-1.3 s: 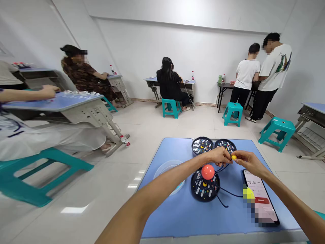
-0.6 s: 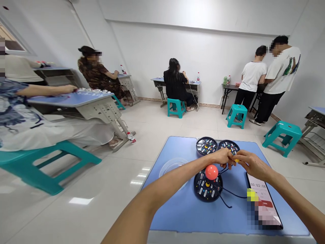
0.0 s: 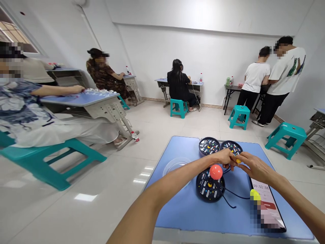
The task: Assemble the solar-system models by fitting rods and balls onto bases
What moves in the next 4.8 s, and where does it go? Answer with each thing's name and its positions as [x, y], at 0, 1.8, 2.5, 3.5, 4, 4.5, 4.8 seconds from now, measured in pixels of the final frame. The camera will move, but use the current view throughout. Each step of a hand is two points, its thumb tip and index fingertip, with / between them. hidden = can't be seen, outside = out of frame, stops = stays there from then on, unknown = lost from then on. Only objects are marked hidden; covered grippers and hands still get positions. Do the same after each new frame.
small orange planet ball: hidden hidden [219, 143] [218, 148] [217, 151] hidden hidden
left hand: [238, 167]/[238, 168] [170, 192]/[171, 181] [209, 153]/[214, 152] [219, 155]/[218, 162] [219, 155]/[218, 162] [218, 156]/[221, 159] [218, 154]/[221, 160]
right hand: [239, 163]/[234, 162] [184, 173]/[181, 177] [218, 144]/[218, 145] [220, 151]/[219, 151] [219, 152]/[216, 154] [220, 152]/[217, 158] [220, 153]/[217, 158]

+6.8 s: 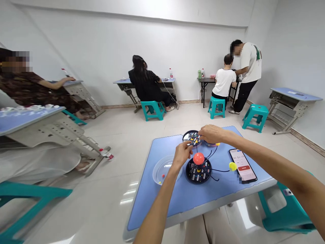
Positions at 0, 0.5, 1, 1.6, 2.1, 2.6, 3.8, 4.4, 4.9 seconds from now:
teal planet ball: [168, 181] [168, 181] [168, 181] [167, 166] [166, 149] [173, 148] [189, 164] stops
left hand: [192, 145]/[193, 142] [161, 161]/[162, 159] [146, 191]/[151, 186] [154, 188]/[159, 183] [164, 154]/[172, 154] [175, 146]/[176, 152] [192, 168]/[194, 162] [191, 166]/[196, 165] [190, 166]/[196, 166]
right hand: [201, 137]/[203, 139] [188, 141]/[191, 142] [172, 162]/[173, 165] [169, 182]/[167, 182] [165, 150]/[165, 153] [173, 149]/[173, 150] [190, 161]/[189, 167] [191, 161]/[195, 166] [193, 160]/[195, 166]

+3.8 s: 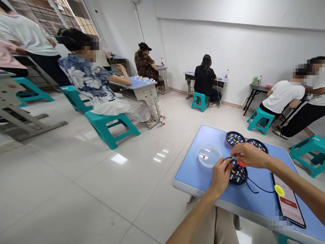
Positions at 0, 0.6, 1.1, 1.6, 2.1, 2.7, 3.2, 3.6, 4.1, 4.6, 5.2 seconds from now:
small red planet ball: [204, 157] [204, 157] [204, 157] [204, 157] [208, 158] [215, 160] [242, 185] [268, 208] [263, 196] [257, 191] [256, 191]
left hand: [232, 164]/[236, 160] [232, 161]/[236, 163] [231, 161]/[235, 165] [229, 164]/[232, 160] [214, 178]/[219, 182] [214, 165]/[215, 156] [243, 204]/[258, 199] [259, 206]/[260, 194] [254, 192]/[258, 188] [256, 193]/[261, 193] [253, 193]/[260, 194]
right hand: [236, 157]/[232, 161] [236, 157]/[238, 164] [236, 158]/[236, 164] unknown

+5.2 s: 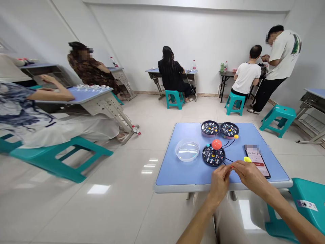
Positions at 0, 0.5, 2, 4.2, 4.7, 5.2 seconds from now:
small light-blue planet ball: hidden hidden hidden hidden [184, 147] [224, 133]
left hand: [229, 169]/[235, 168] [228, 168]/[234, 168] [228, 168]/[234, 172] [183, 168]/[184, 161] [184, 166]/[186, 160] [215, 168]/[220, 163]
right hand: [237, 167]/[231, 173] [233, 164]/[229, 166] [230, 167]/[230, 166] unknown

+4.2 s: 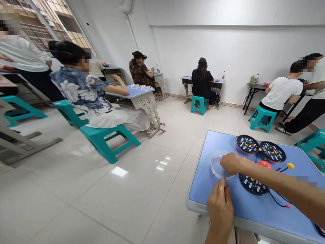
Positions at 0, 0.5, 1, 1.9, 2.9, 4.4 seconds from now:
small light-blue planet ball: hidden [224, 160] [291, 160] [287, 161] [281, 165] hidden
left hand: [225, 187]/[226, 179] [227, 186]/[229, 178] [275, 203]/[280, 197] [275, 160]/[281, 163] [281, 171]/[280, 171] [279, 169]/[281, 168]

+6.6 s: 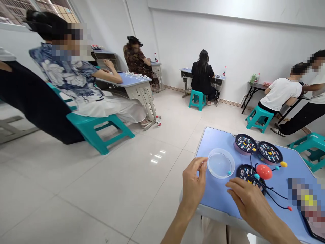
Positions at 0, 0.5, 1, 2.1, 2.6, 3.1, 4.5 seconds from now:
tiny yellow planet ball: hidden hidden hidden hidden [259, 147] [252, 146] [254, 160]
left hand: [205, 161]/[210, 159] [205, 174]/[211, 165] [207, 171]/[211, 163] [255, 185]/[268, 178] [253, 148]/[256, 154] [255, 144]/[253, 152] [254, 164]/[262, 163]
right hand: [233, 188]/[224, 189] [216, 170]/[210, 170] [215, 165]/[213, 169] [266, 182]/[257, 186] [260, 149]/[257, 151] [254, 146]/[251, 149] [257, 159]/[257, 163]

